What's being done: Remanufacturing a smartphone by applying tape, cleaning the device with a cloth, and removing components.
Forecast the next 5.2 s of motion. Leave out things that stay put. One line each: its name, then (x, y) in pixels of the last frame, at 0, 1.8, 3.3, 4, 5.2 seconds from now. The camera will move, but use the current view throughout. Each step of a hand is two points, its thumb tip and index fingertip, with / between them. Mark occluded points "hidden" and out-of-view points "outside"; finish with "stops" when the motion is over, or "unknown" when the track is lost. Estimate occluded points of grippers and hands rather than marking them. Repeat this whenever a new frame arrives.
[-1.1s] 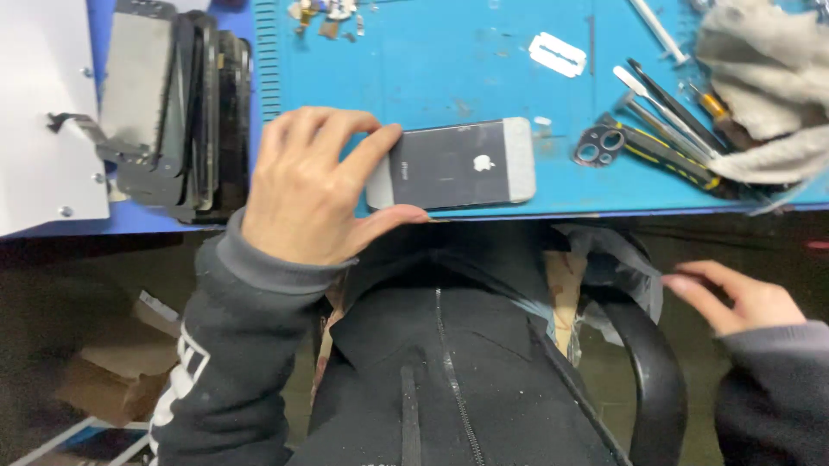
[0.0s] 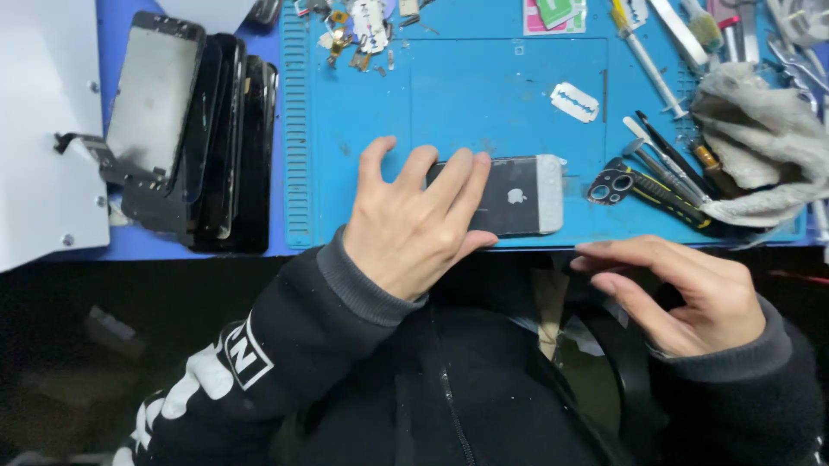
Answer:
black iPhone with taped back: (495, 195) (444, 128) (445, 131) (453, 147) (451, 146)
roll of masking tape: hidden (701, 187) (669, 141) (587, 178) (582, 169)
left hand: (488, 242)/(485, 157) (446, 149)/outside (470, 162)/(473, 146) (438, 137)/(426, 86) (495, 186)/(429, 89)
right hand: (606, 285)/(593, 250) (709, 245)/(743, 210) (577, 170)/(579, 140) (506, 191)/(515, 191) (514, 185)/(520, 180)

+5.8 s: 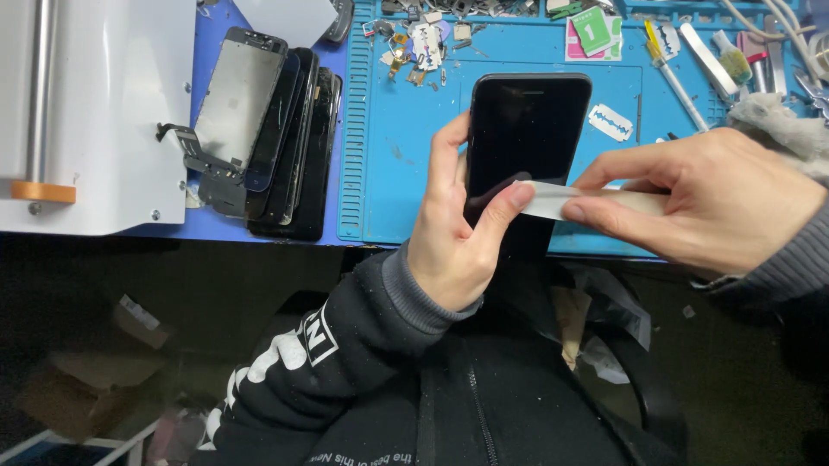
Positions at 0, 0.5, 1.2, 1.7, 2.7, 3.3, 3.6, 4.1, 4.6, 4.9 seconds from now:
black iPhone with taped back: (521, 168) (520, 201) (553, 195) (563, 196) (531, 193) (515, 193) (507, 197) (507, 213) (519, 211) (528, 211)
roll of masking tape: (648, 207) (654, 234) (666, 223) (651, 241) (712, 181) (675, 188) (671, 200) (659, 222) (673, 232) (664, 246)
left hand: (526, 190)/(491, 120) (505, 197)/(515, 137) (533, 215)/(531, 154) (567, 255)/(586, 158) (537, 226)/(569, 189) (561, 218)/(572, 162) (560, 214)/(570, 181) (552, 223)/(552, 202) (519, 223)/(526, 129) (547, 273)/(523, 148)
right hand: (572, 221)/(590, 206) (579, 249)/(560, 227) (590, 233)/(574, 217) (589, 262)/(560, 237) (627, 208)/(634, 188) (593, 206)/(600, 185) (603, 219)/(597, 211) (608, 238)/(590, 227) (611, 241)/(590, 237) (606, 263)/(583, 251)

